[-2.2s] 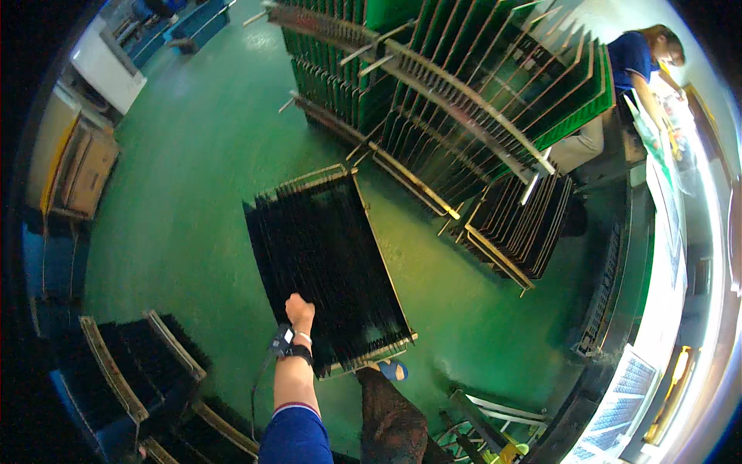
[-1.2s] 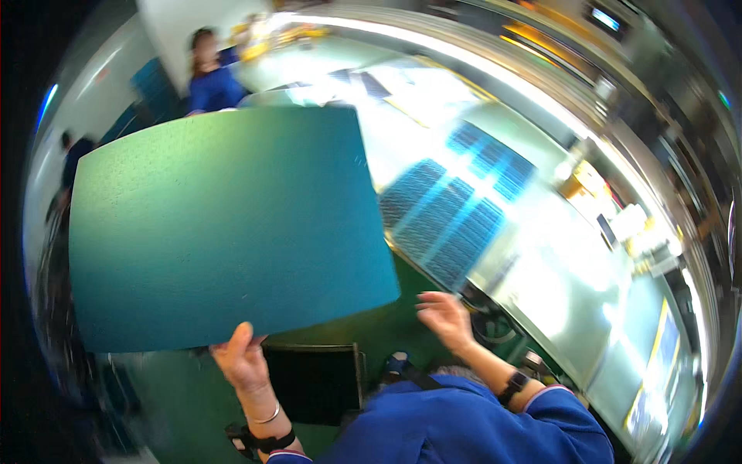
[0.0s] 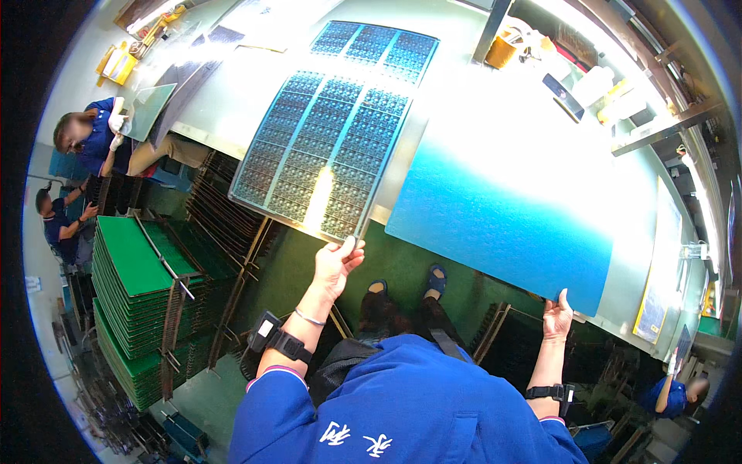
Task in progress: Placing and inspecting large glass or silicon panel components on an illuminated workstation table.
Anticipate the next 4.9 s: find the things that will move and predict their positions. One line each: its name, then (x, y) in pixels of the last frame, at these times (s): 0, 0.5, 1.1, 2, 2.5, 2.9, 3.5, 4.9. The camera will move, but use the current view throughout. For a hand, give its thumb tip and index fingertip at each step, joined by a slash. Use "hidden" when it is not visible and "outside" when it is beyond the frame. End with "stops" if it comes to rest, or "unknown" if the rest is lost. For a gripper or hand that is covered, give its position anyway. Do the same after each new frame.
blue rectangular panel: (510, 209) (514, 198) (530, 208) stops
blue rectangular panel: (336, 125) (347, 116) (328, 128) (329, 124) (341, 96) stops
transparent film with black circuit pattern: (336, 125) (346, 116) (330, 127) (264, 68) (368, 183) (376, 215) (529, 203) (531, 213)
left hand: (350, 237)/(355, 241) (352, 248)/(338, 247) (356, 239)/(355, 228) (378, 158)/(371, 140) (266, 281)/(294, 266) (256, 290)/(261, 271) (408, 203)/(426, 179) (399, 222)/(422, 192)
right hand: (568, 290)/(567, 283) (570, 284)/(567, 278) (446, 219)/(448, 182) (309, 80)/(285, 73) (368, 290)/(355, 276) (479, 301)/(480, 294) (590, 303)/(594, 300) (612, 222)/(617, 210)

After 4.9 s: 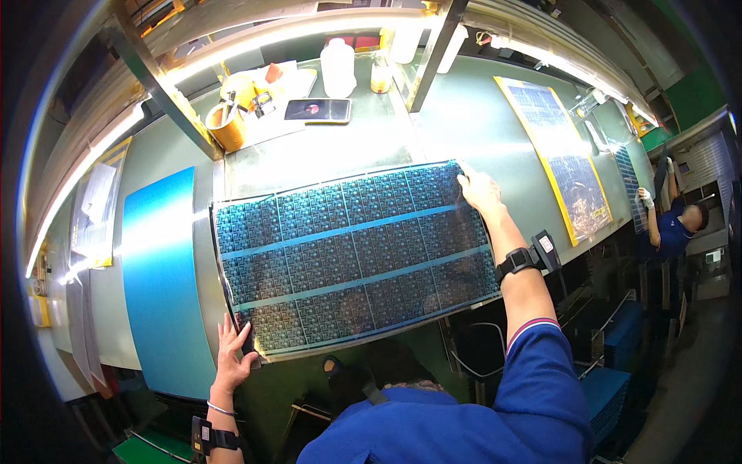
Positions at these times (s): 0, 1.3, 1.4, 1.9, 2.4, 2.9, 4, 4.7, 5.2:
blue rectangular panel: (354, 258) (354, 258) (354, 258) (354, 258) (354, 258) (354, 258) (325, 207) (337, 250) (302, 291)
blue rectangular panel: (165, 284) (165, 284) (165, 284) (165, 284) (165, 284) (165, 284) (165, 284) (160, 299) (166, 358)
left hand: (254, 357)/(249, 325) (260, 350)/(244, 327) (268, 316)/(252, 293) (227, 229)/(214, 215) (227, 230)/(212, 213) (230, 236)/(206, 224) (142, 223)/(133, 218) (217, 393)/(208, 380) (225, 451)/(223, 453)
right hand: (461, 177)/(459, 160) (452, 180)/(460, 161) (452, 179)/(460, 161) (460, 251)/(474, 204) (468, 297)/(475, 258) (452, 201)/(463, 176) (499, 285)/(521, 266) (340, 303)/(331, 279) (275, 345)/(259, 327)

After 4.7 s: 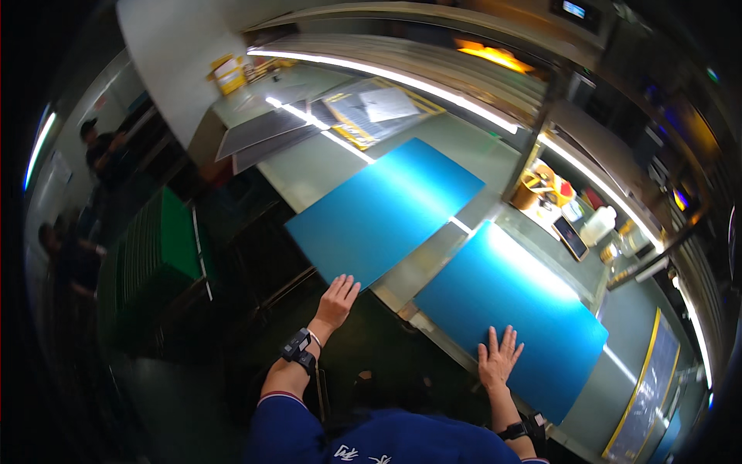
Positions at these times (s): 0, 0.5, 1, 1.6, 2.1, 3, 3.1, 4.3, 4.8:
blue rectangular panel: (516, 319) (500, 314) stops
blue rectangular panel: (385, 211) (345, 235) (357, 252) (336, 271) (202, 388) (253, 420) (253, 420) (260, 411) (257, 404)
transparent film with black circuit pattern: hidden (339, 236) (349, 252) (354, 253) (444, 210) (460, 201) (460, 200) (455, 210) (461, 221)
left hand: (345, 293)/(355, 281) (288, 316)/(282, 314) (341, 329)/(354, 327) (303, 284)/(307, 277) (211, 412)/(208, 409) (273, 425)/(271, 426) (274, 424)/(272, 425) (266, 418)/(263, 415) (277, 408)/(281, 413)
right hand: (484, 347)/(496, 329) (462, 319)/(470, 301) (363, 346)/(374, 326) (421, 263)/(419, 267) (517, 231)/(515, 232) (535, 219)/(536, 219) (535, 218)/(537, 219) (501, 243)/(509, 247) (500, 251)/(504, 255)

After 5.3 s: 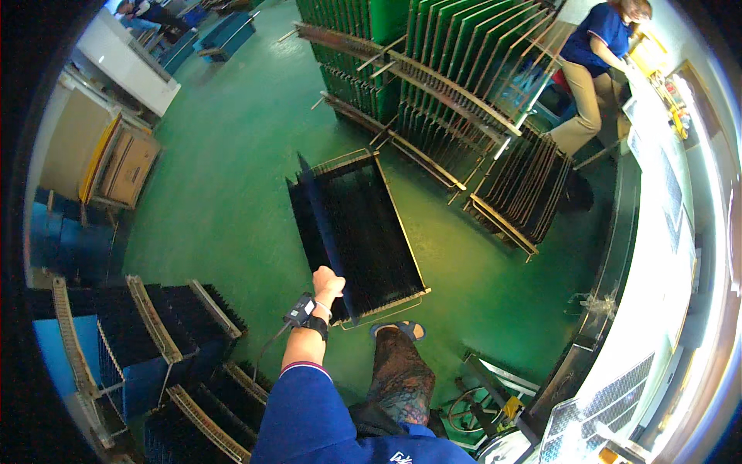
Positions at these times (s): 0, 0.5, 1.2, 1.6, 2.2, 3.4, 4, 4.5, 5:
transparent film with black circuit pattern: (597, 412) (578, 425) outside outside (477, 453) outside (490, 457) (490, 452) (498, 454)
left hand: (335, 281)/(334, 284) (402, 263)/(399, 250) outside outside (551, 437)/(553, 434) (544, 435)/(558, 445) (552, 423)/(564, 434) (546, 424)/(561, 432) (551, 426)/(568, 426)
right hand: (573, 461)/(568, 459) outside outside outside outside outside outside outside outside

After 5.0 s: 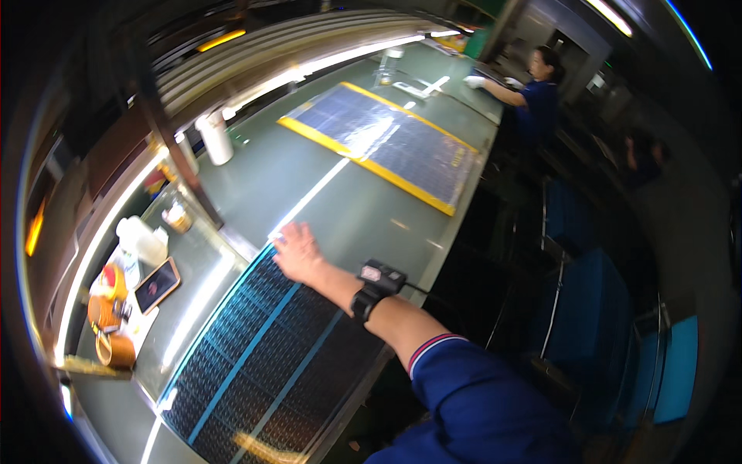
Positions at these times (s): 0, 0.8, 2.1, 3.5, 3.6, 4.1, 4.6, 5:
blue rectangular panel: (267, 365) (267, 365) (267, 365) (267, 365) (267, 365) (290, 428) (187, 9) outside
transparent film with black circuit pattern: (267, 365) (274, 349) (277, 353) (277, 353) (277, 353) (286, 409) (190, 17) outside
left hand: outside (206, 434)/(186, 426) (169, 409)/(157, 401) outside outside outside unknown
right hand: (276, 257)/(277, 238) (274, 261)/(275, 237) (385, 332)/(366, 288) (389, 339)/(383, 298) (400, 352)/(391, 307) (409, 372)/(391, 382) (402, 220)/(400, 212) outside

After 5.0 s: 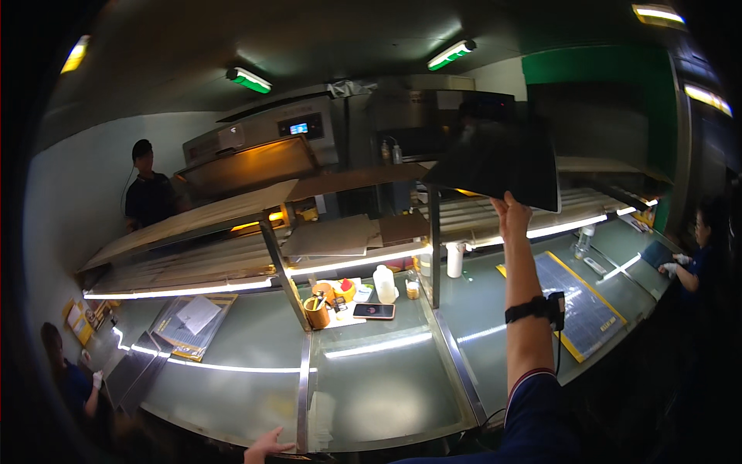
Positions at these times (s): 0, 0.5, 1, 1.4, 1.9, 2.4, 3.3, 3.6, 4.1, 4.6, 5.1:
blue rectangular panel: (504, 162) (511, 176) stops
transparent film with black circuit pattern: (504, 162) (511, 176) stops
left hand: (296, 449)/(281, 430) (304, 448)/(291, 440) (276, 422)/(255, 425) (272, 430)/(254, 432) (271, 428)/(255, 429) (272, 427)/(256, 428) (262, 427)/(246, 426) (263, 432)/(248, 431) (267, 432)/(251, 432) (269, 428)/(253, 427) (267, 426)/(252, 425)
right hand: (503, 191)/(508, 187) (526, 204)/(518, 210) (517, 394)/(526, 387) (521, 392)/(528, 387) (507, 388)/(512, 381) (507, 386)/(512, 380) (513, 389)/(521, 383) (514, 394)/(522, 388) (518, 387)/(525, 384) (516, 393)/(524, 387) (514, 394)/(523, 388)

